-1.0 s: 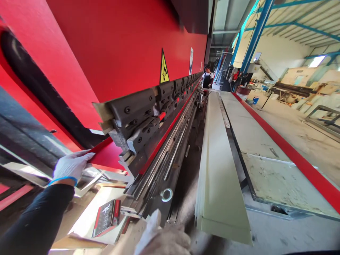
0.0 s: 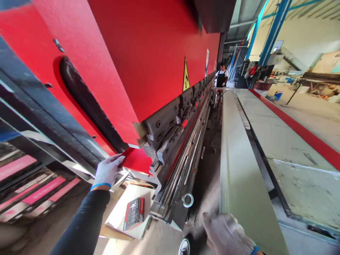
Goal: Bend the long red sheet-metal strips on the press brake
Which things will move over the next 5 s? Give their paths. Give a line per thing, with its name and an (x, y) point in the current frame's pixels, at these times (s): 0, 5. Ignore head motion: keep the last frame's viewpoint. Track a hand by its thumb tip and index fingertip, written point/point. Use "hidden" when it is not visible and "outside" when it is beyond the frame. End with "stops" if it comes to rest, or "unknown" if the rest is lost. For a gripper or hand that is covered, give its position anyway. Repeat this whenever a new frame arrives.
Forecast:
right hand: (207, 231)/(204, 219) (239, 181)/(232, 181)

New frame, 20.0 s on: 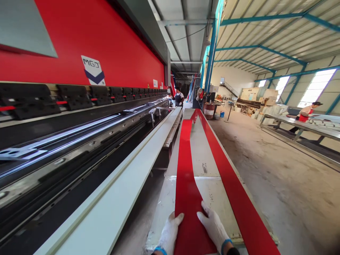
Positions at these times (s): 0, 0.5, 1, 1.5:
right hand: (198, 213)/(201, 203) (194, 221)/(198, 210) (191, 223)/(195, 210) (189, 219)/(194, 207)

